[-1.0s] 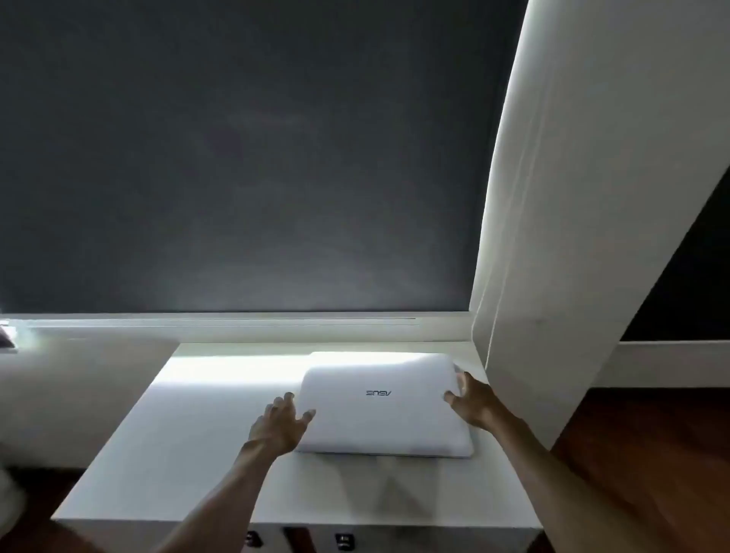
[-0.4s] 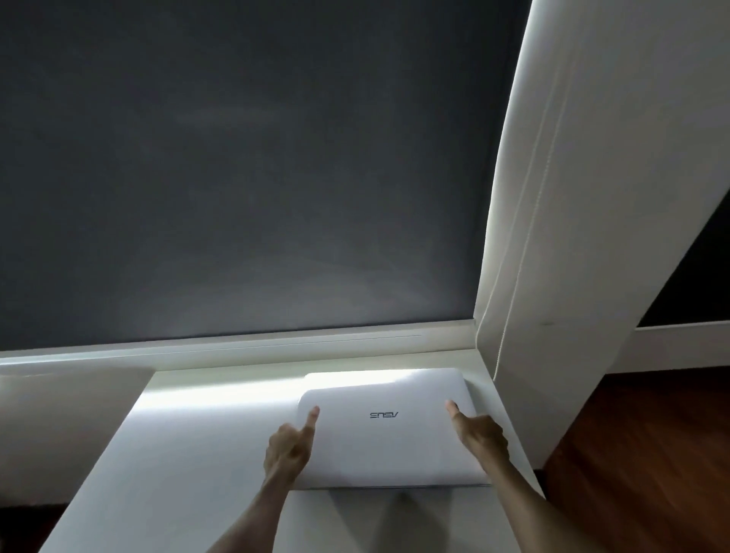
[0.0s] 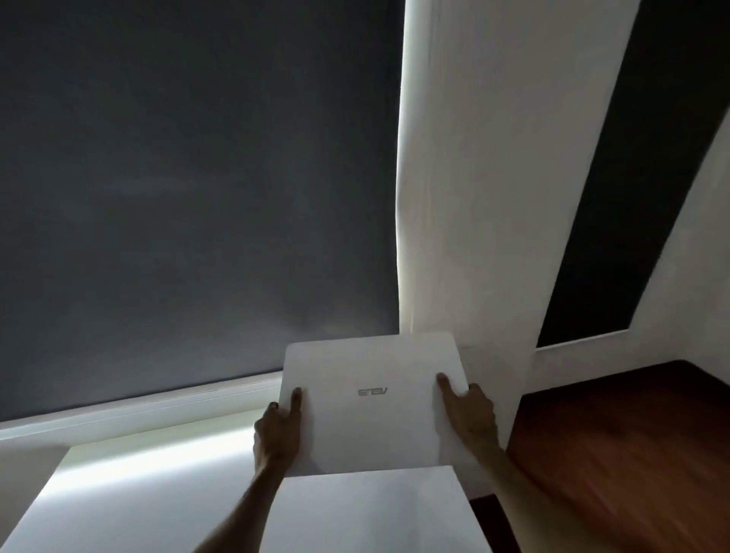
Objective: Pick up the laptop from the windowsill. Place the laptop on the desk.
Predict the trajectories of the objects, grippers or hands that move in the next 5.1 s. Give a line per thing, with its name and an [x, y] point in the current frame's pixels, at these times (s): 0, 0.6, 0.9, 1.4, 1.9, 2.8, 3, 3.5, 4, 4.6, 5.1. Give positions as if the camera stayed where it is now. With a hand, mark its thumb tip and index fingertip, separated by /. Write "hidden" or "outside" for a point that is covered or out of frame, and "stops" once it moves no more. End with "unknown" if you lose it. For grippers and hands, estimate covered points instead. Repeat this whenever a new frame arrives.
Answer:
white ASUS laptop: [374, 404] outside outside outside outside outside outside outside outside outside outside
left hand: [297, 389]/[290, 416] [621, 354]/[592, 376] outside outside outside outside outside outside outside outside outside
right hand: [440, 372]/[462, 392] outside outside unknown

